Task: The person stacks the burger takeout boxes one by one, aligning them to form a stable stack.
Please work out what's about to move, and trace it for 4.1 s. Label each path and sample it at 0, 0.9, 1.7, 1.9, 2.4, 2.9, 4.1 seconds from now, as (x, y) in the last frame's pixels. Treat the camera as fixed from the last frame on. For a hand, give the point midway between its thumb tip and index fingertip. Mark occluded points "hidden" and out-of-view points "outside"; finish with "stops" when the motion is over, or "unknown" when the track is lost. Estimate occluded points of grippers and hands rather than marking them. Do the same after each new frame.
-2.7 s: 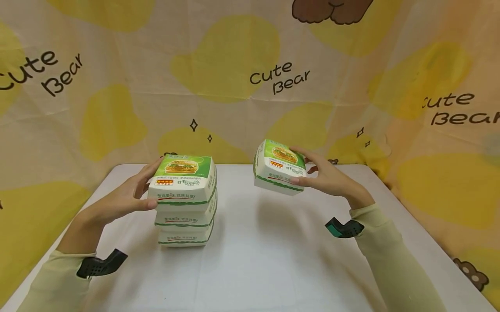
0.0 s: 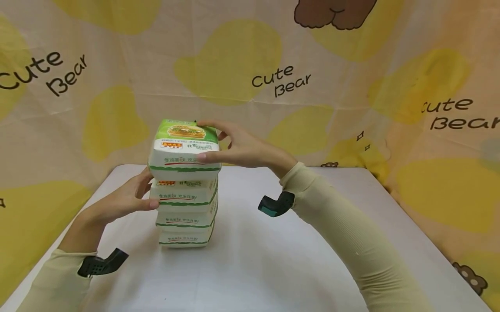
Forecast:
green and white burger takeout box: (184, 150) (183, 155) (186, 155) (187, 155) (190, 155) (195, 154) (189, 155)

